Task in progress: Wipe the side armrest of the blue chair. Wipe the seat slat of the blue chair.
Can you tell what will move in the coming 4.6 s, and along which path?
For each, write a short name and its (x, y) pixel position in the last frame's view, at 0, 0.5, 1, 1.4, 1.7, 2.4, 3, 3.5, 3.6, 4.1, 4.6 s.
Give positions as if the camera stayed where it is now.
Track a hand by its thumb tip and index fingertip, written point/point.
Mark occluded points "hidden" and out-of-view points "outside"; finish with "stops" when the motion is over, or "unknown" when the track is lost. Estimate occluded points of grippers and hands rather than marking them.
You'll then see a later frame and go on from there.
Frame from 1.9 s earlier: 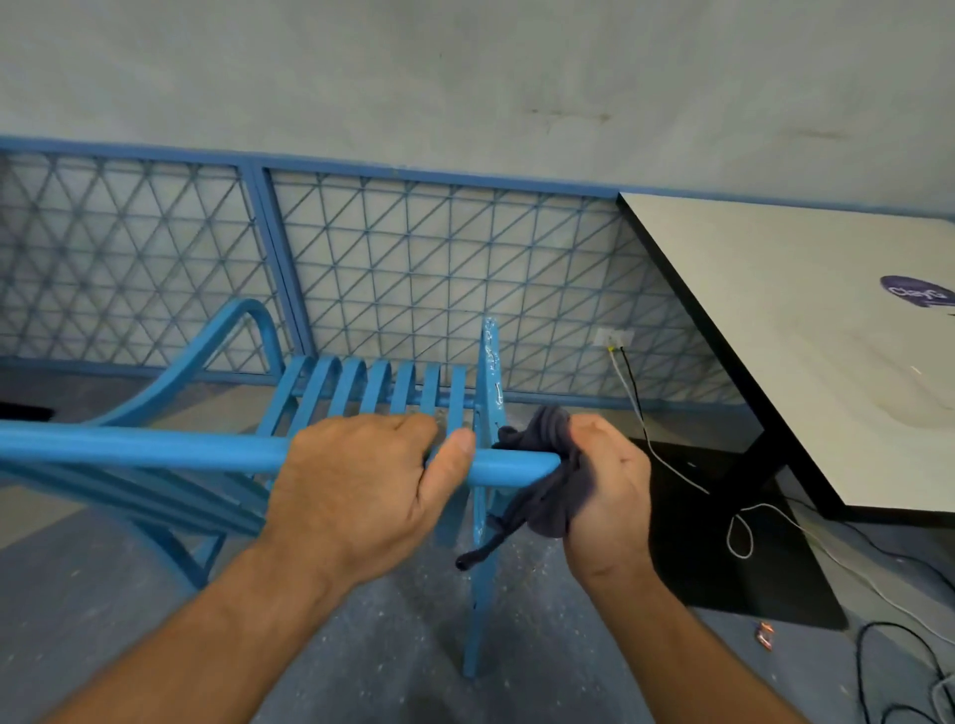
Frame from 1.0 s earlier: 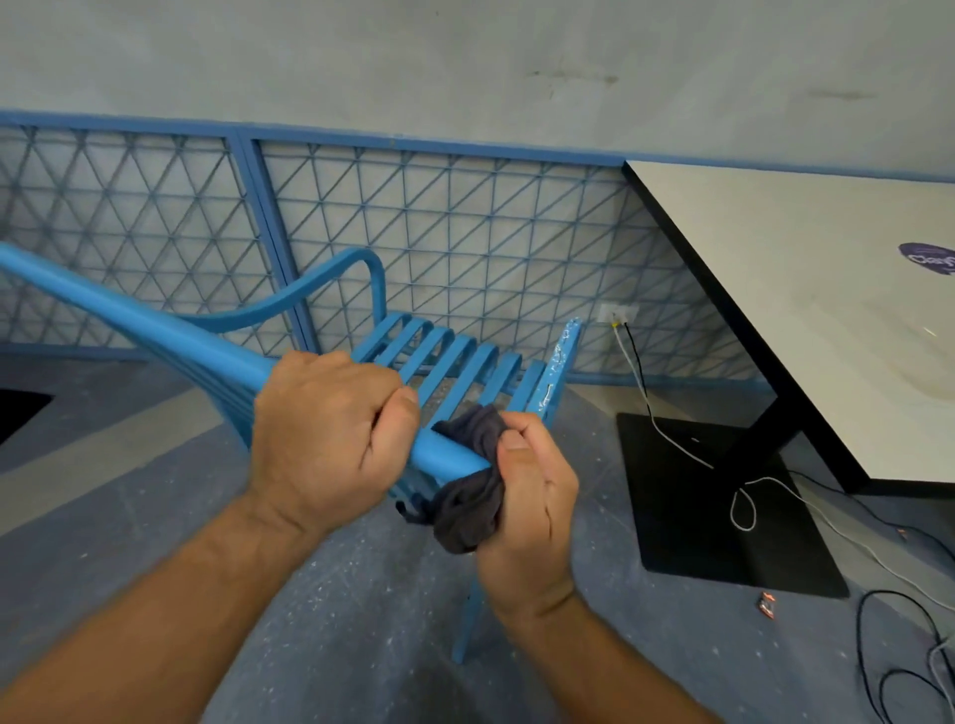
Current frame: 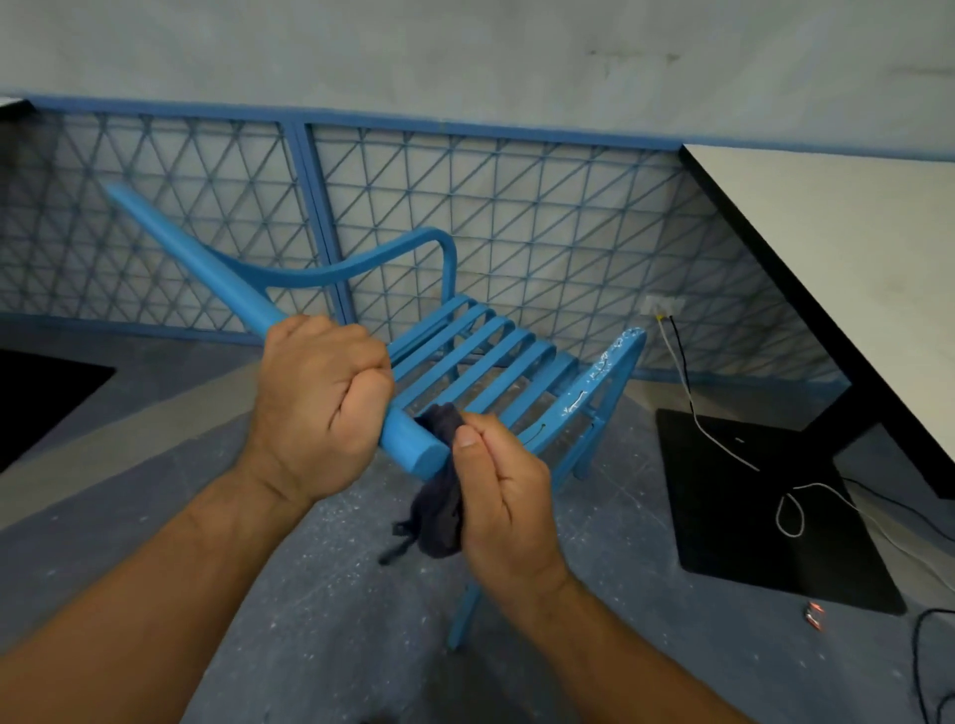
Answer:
blue slatted armchair: (433, 366) (435, 363) (463, 365) (455, 372) (450, 384) (473, 378) (450, 390) (423, 387) stops
dark navy cloth: (439, 490) (448, 486) (439, 473) (450, 472) (423, 485) (492, 468) (435, 481) (323, 461) (354, 470) (377, 479) (413, 476)
left hand: (373, 363)/(374, 400) (368, 358)/(373, 394) (367, 359)/(375, 393) (375, 357)/(376, 389) (393, 364)/(384, 410) (479, 475)/(446, 460) (447, 486)/(366, 468) (340, 433)/(263, 423) (338, 443)/(281, 435) (406, 463)/(351, 459) (416, 436)/(383, 447)
right hand: (458, 427)/(432, 449) (439, 418)/(413, 426) (453, 424)/(431, 448) (459, 417)/(443, 457) (453, 430)/(416, 445) (552, 472)/(543, 444) (485, 487)/(494, 463) (436, 483)/(445, 460) (446, 484)/(454, 457) (450, 487)/(461, 456) (451, 484)/(462, 454)

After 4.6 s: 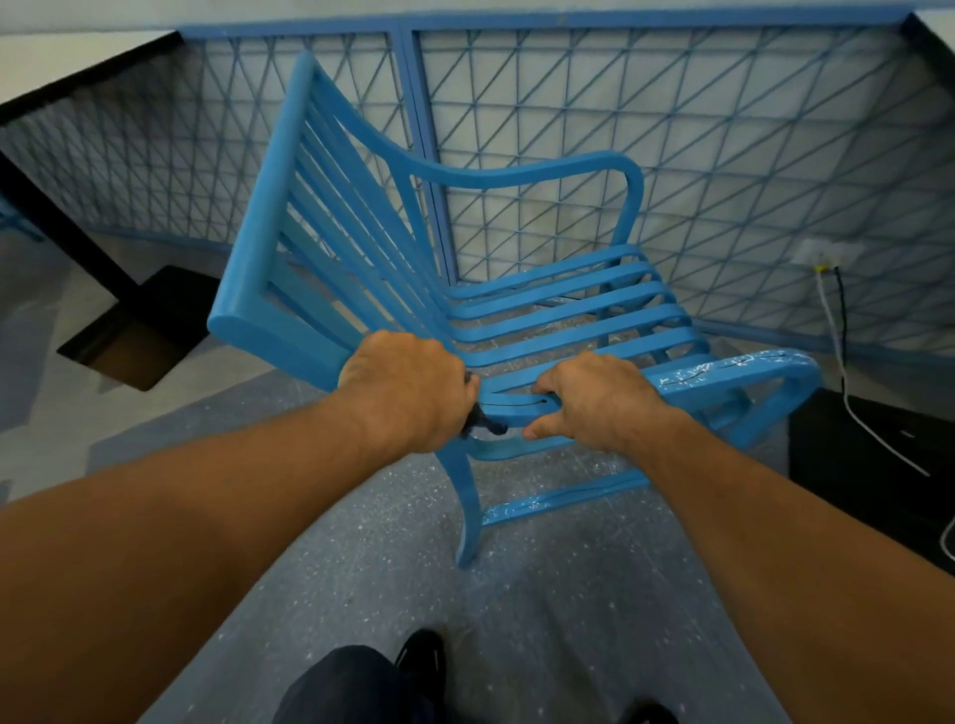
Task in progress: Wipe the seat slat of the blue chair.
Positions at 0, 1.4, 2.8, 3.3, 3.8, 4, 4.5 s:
dark navy cloth: (476, 417) (487, 417) (478, 398) (495, 400) (515, 405) (485, 404) (490, 405)
left hand: (482, 374)/(449, 382) (496, 391)/(467, 383) (451, 406)/(475, 378) (471, 413)/(493, 383) (498, 418)/(535, 389) (468, 416)/(497, 389) (474, 417)/(499, 390)
right hand: (518, 432)/(535, 401) (515, 435)/(529, 398) (516, 436)/(531, 402) (552, 427)/(559, 401) (549, 426)/(553, 396) stops

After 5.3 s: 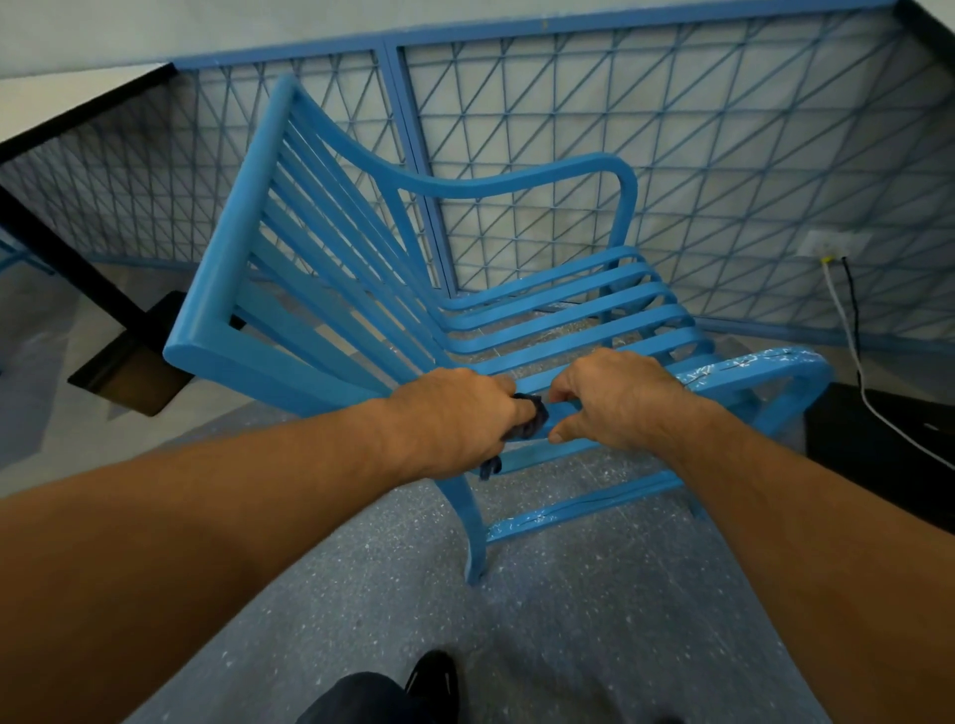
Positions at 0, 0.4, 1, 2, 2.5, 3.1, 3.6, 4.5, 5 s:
dark navy cloth: (527, 418) (494, 417) (544, 413) (547, 417) (543, 409) (540, 407) (516, 422) (465, 401) (357, 384)
left hand: (514, 430)/(534, 402) (483, 435)/(502, 403) (539, 429)/(559, 398) (542, 430)/(562, 396) (526, 419)/(548, 382) (516, 418)/(536, 387) (517, 434)/(488, 404) (457, 409)/(443, 395) (344, 388)/(326, 363)
right hand: (545, 437)/(548, 395) (546, 437)/(549, 403) (546, 437)/(551, 401) (545, 433)/(552, 405) (543, 435)/(551, 405) (544, 434)/(551, 398) (628, 422)/(627, 384) (566, 423)/(585, 397) (482, 430)/(477, 390)

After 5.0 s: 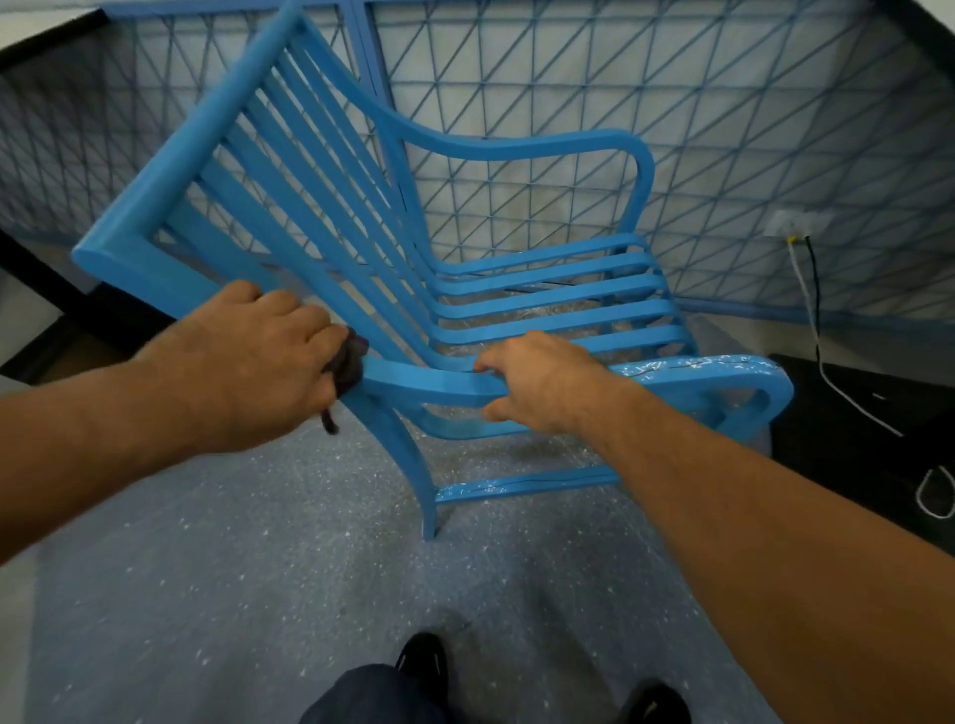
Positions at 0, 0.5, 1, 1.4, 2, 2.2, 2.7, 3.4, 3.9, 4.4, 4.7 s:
dark navy cloth: (348, 366) (404, 390) (415, 391) (507, 398) (556, 399) (553, 399) (573, 390) (585, 397) (586, 394) (592, 389) (613, 389)
left hand: (335, 370)/(312, 344) (418, 353)/(399, 356) (426, 351)/(391, 346) (514, 391)/(501, 372) (560, 367)/(534, 376) (558, 369)/(536, 370) (579, 391)/(569, 372) (593, 363)/(562, 379) (589, 373)/(562, 379) (588, 389)/(571, 364) (614, 350)/(579, 371)
right hand: (481, 411)/(472, 370) (483, 404)/(475, 374) (480, 407)/(491, 379) (605, 405)/(600, 373) (606, 400)/(608, 371) (607, 401)/(607, 371) (608, 400)/(609, 368) (609, 397)/(610, 370) (609, 397)/(608, 365) (606, 394)/(609, 369) (665, 396)/(651, 330)

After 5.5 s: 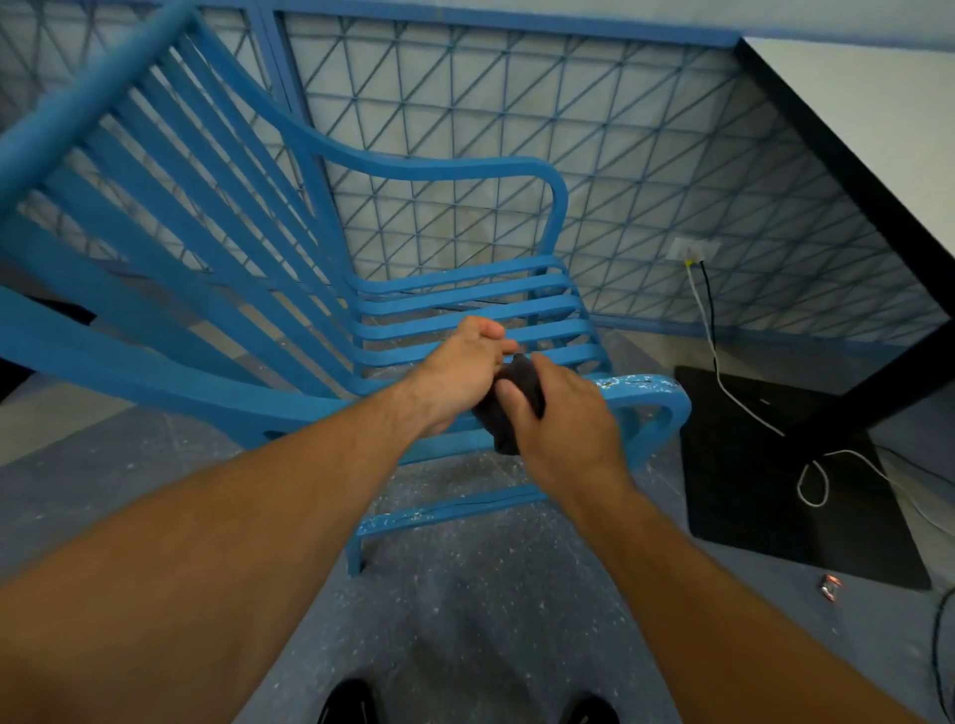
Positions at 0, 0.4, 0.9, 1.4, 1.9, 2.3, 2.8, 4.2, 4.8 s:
blue slatted armchair: (388, 328) (389, 326) (382, 331) (382, 329) (382, 329) (389, 330) (395, 329) (392, 325) (415, 323)
dark navy cloth: (510, 400) (494, 391) (527, 397) (499, 414) (522, 405) (520, 399) (545, 395) (620, 386) (563, 381)
left hand: (495, 347)/(511, 335) (462, 370)/(442, 396) (472, 424)/(440, 407) (488, 424)/(443, 409) (488, 424)/(442, 410) (490, 426)/(442, 414) (491, 426)/(439, 411) (490, 426)/(441, 408) (526, 429)/(480, 404)
right hand: (503, 379)/(520, 367) (491, 379)/(513, 395) (539, 378)/(549, 396) (471, 393)/(506, 406) (504, 393)/(515, 402) (509, 389)/(521, 401) (537, 369)/(553, 386) (611, 377)/(599, 379) (567, 383)/(572, 393)

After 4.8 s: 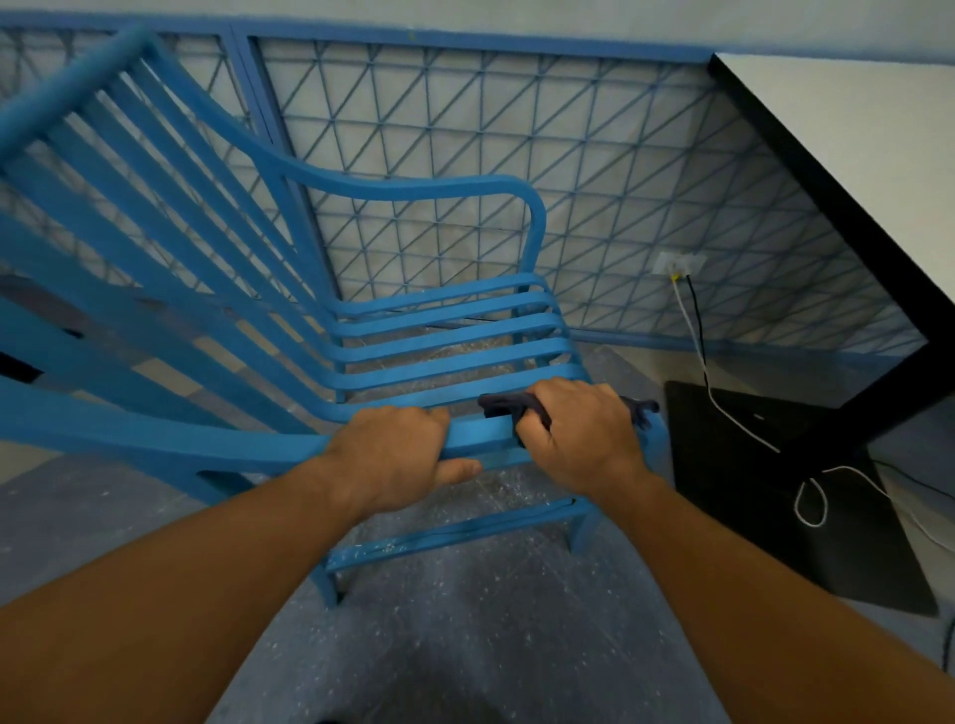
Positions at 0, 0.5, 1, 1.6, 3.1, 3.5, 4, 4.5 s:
blue slatted armchair: (367, 351) (375, 348) (383, 354) (394, 356) (402, 354) (405, 351) (412, 350) (415, 352)
dark navy cloth: (525, 409) (622, 406) (620, 403) (624, 406) (611, 408) (635, 421) (573, 399) (640, 429)
left hand: (485, 462)/(439, 434) (554, 439)/(513, 429) stops
right hand: (528, 411)/(536, 421) (634, 398)/(613, 397) (631, 398)/(613, 397) (637, 395)/(617, 389) (621, 401)/(602, 401) (648, 393)/(624, 396) (582, 399)/(578, 404) (659, 412)/(642, 405)

